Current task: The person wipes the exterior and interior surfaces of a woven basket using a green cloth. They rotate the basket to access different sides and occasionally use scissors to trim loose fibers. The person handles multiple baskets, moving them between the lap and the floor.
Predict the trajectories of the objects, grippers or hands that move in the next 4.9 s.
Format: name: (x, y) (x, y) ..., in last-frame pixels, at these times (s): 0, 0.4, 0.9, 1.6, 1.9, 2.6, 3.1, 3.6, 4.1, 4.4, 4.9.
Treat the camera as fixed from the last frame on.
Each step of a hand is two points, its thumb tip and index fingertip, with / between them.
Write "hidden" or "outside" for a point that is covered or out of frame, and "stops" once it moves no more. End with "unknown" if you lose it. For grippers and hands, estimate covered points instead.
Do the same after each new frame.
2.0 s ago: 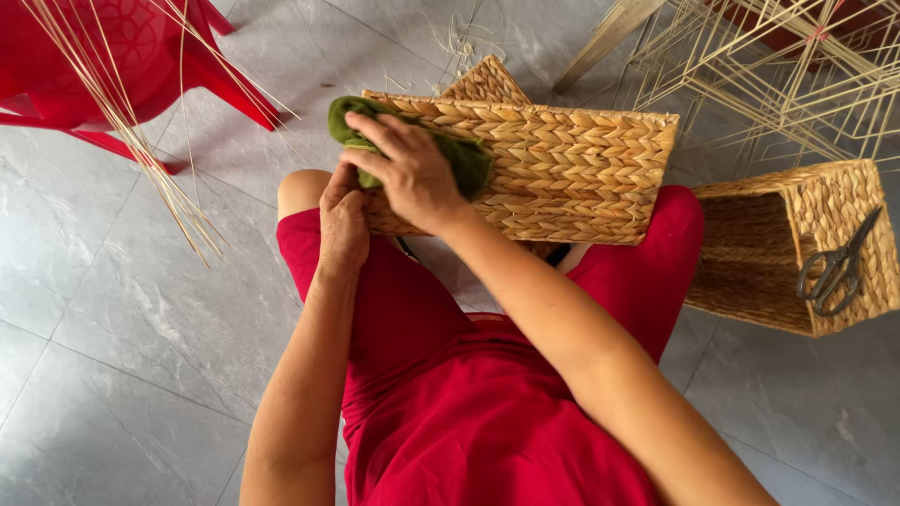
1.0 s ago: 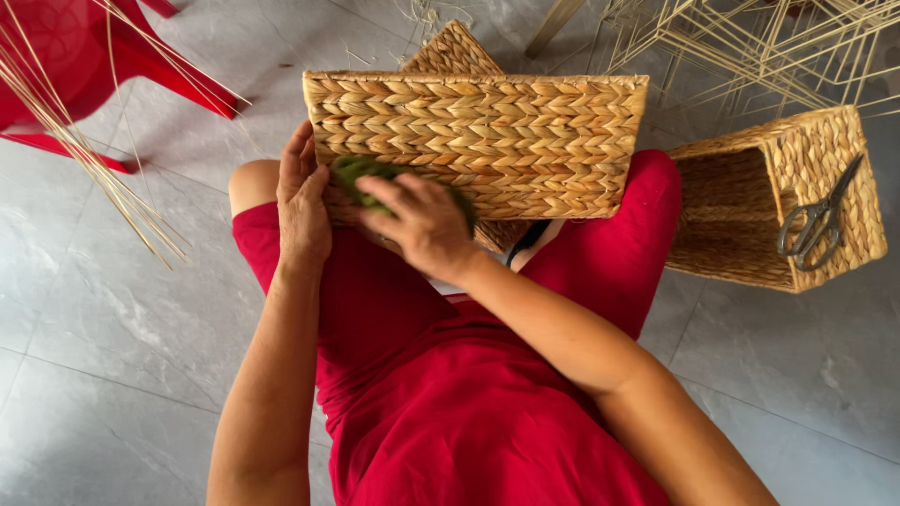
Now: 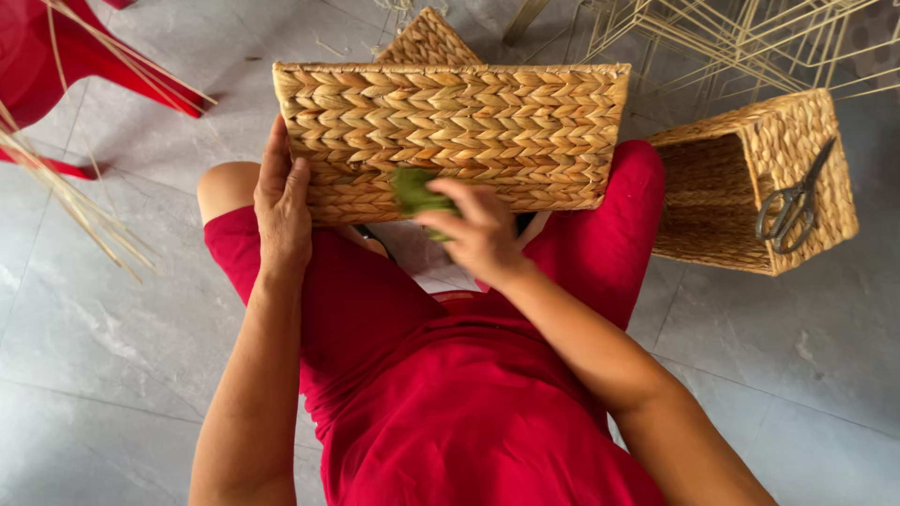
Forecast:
green cloth: (422, 200) (631, 172) (522, 131) (502, 132) (355, 171) (415, 201) (550, 164) (560, 174) (403, 198) (456, 174) (446, 194)
left hand: (303, 161)/(283, 115) (307, 163)/(285, 120) (301, 162)/(280, 120) (260, 156)/(289, 121) (232, 165)/(289, 138) (257, 160)/(286, 123) (377, 212)/(272, 127) (381, 218)/(275, 130) (333, 215)/(285, 128) stops
right hand: (428, 223)/(420, 219) (643, 168)/(661, 141) (462, 142)/(454, 119) (461, 148)/(452, 134) (321, 219)/(291, 198) (380, 240)/(368, 236) (548, 187)/(542, 172) (556, 193)/(556, 173) (379, 234)/(367, 224) (445, 209)/(434, 202) (405, 225)/(400, 222)

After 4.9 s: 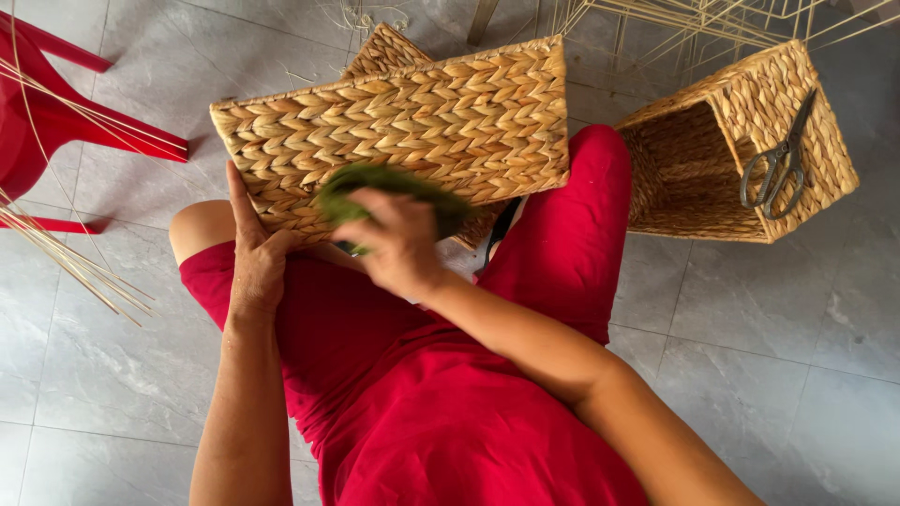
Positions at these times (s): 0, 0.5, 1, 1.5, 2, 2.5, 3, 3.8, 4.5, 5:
rectangular woven basket: (397, 143) (399, 153) (396, 156) (427, 133) (441, 176) (437, 193) (434, 193) (422, 195) stops
green cloth: (391, 202) (546, 161) (558, 172) (606, 180) (570, 237) (408, 229) (472, 207) (532, 177) (378, 235) (511, 234)
left hand: (292, 239)/(231, 160) (277, 190)/(223, 132) (549, 49)/(524, 49) outside/(470, 40) (228, 93)/(283, 121) (275, 130)/(288, 166) (284, 150)/(289, 182) (286, 151)/(308, 169) (255, 134)/(307, 155) (260, 132)/(306, 162)
right hand: (357, 237)/(347, 235) (541, 170)/(538, 156) (561, 176)/(570, 149) (643, 177)/(653, 140) (604, 205)/(608, 165) (390, 273)/(389, 223) (459, 215)/(455, 209) (524, 165)/(527, 153) (359, 267)/(322, 263) (459, 259)/(454, 254)

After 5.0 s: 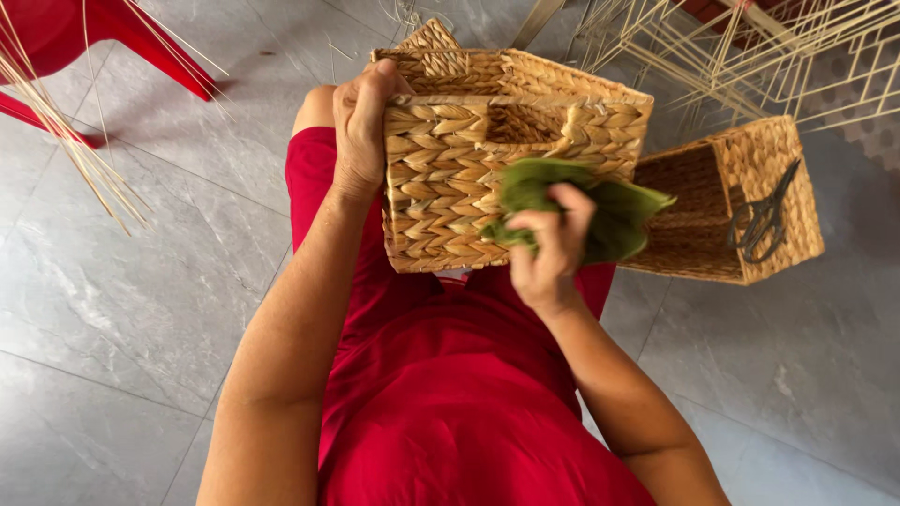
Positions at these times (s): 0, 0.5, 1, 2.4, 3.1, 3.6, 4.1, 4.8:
green cloth: (577, 211) (510, 237) (558, 221) (596, 179) (512, 181) (490, 211) (573, 214) (450, 234)
right hand: (519, 227)/(519, 219) (472, 265)/(477, 258) (506, 239)/(511, 224) (580, 174)/(596, 165) (470, 186)/(474, 171) (442, 243)/(428, 225) (526, 228)/(535, 211) (413, 279)/(403, 255)

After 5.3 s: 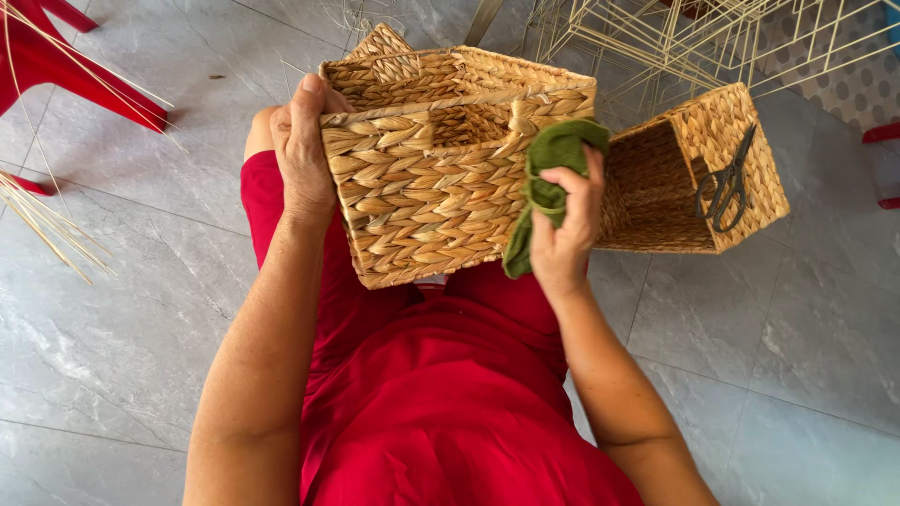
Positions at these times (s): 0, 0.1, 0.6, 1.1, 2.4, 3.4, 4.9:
green cloth: (555, 186) (546, 181) (554, 178) (380, 209) (526, 207) (535, 207) (534, 194)
right hand: (534, 181)/(548, 171) (512, 195)/(526, 178) (537, 170)/(552, 161) (343, 258)/(314, 228) (489, 244)/(480, 226) (470, 247)/(467, 228) (485, 226)/(490, 209)

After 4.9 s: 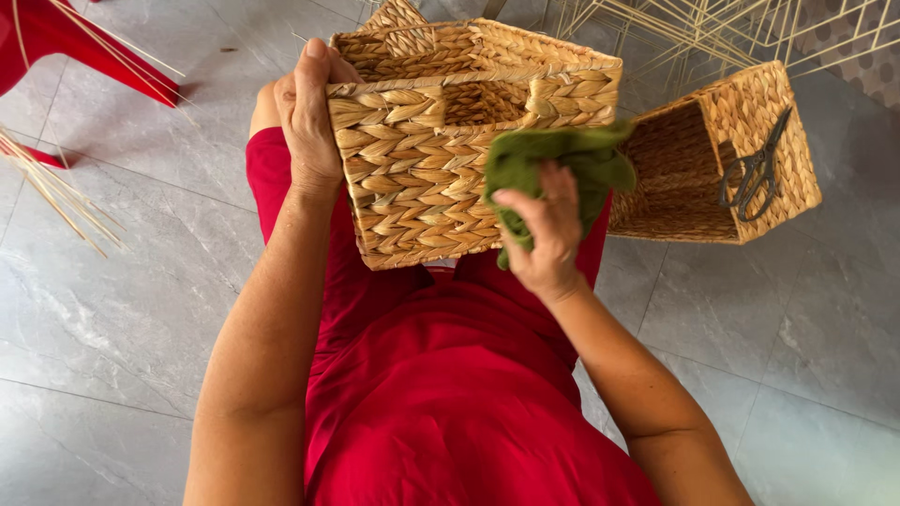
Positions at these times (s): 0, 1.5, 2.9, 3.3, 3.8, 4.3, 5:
rectangular woven basket: (471, 142) (484, 149) (480, 189) (437, 234) (492, 187) (461, 210) (437, 210)
green cloth: (554, 177) (494, 203) (591, 218) (582, 246) (698, 205) (652, 248) (607, 158)
left hand: (311, 49)/(352, 99) (322, 49)/(365, 100) (615, 149)/(587, 135) (565, 137)/(516, 144) (68, 109)/(176, 178) (198, 115)/(270, 149) (254, 150)/(277, 165)
right hand: (501, 209)/(507, 191) (444, 233)/(449, 207) (596, 217)/(614, 203) (616, 221)/(618, 206) (765, 166)/(752, 139) (665, 212)/(662, 190) (578, 162)/(589, 124)

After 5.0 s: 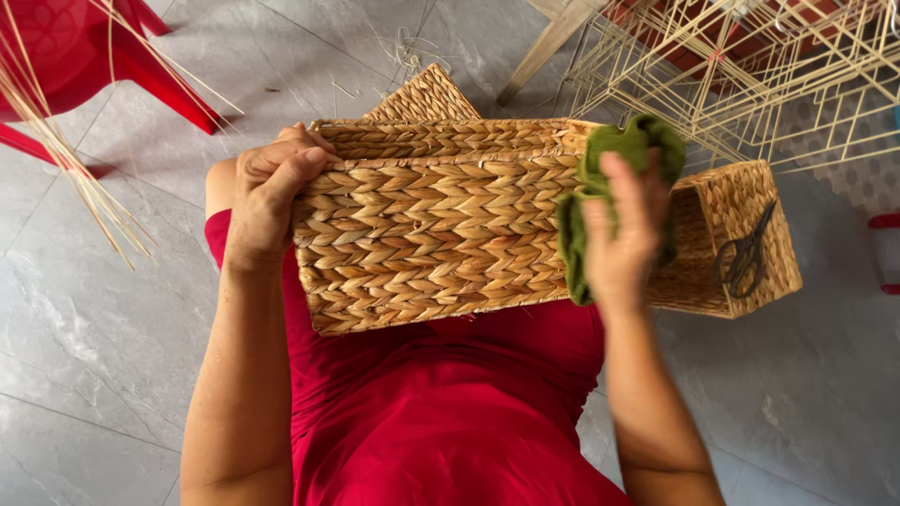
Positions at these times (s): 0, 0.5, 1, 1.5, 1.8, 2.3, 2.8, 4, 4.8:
rectangular woven basket: (467, 225) (481, 220) (463, 220) (479, 220) (473, 220) (477, 219) (479, 222) (480, 220) (485, 214)
green cloth: (616, 197) (381, 206) (630, 202) (370, 251) (416, 246) (418, 252) (418, 252) (583, 235) (494, 217)
left hand: (319, 156)/(333, 172) (288, 131)/(317, 152) (307, 142)/(325, 159) (300, 137)/(323, 158) (294, 132)/(317, 152) (299, 134)/(322, 154) (302, 136)/(324, 156) (308, 127)/(328, 151) (308, 118)/(323, 149)
right hand: (592, 196)/(604, 165) (327, 275)/(296, 228) (625, 193)/(639, 161) (330, 320)/(287, 287) (403, 346)/(379, 301) (507, 168)/(515, 155) (553, 120)/(559, 131) (569, 220)/(563, 191) (475, 214)/(448, 191)

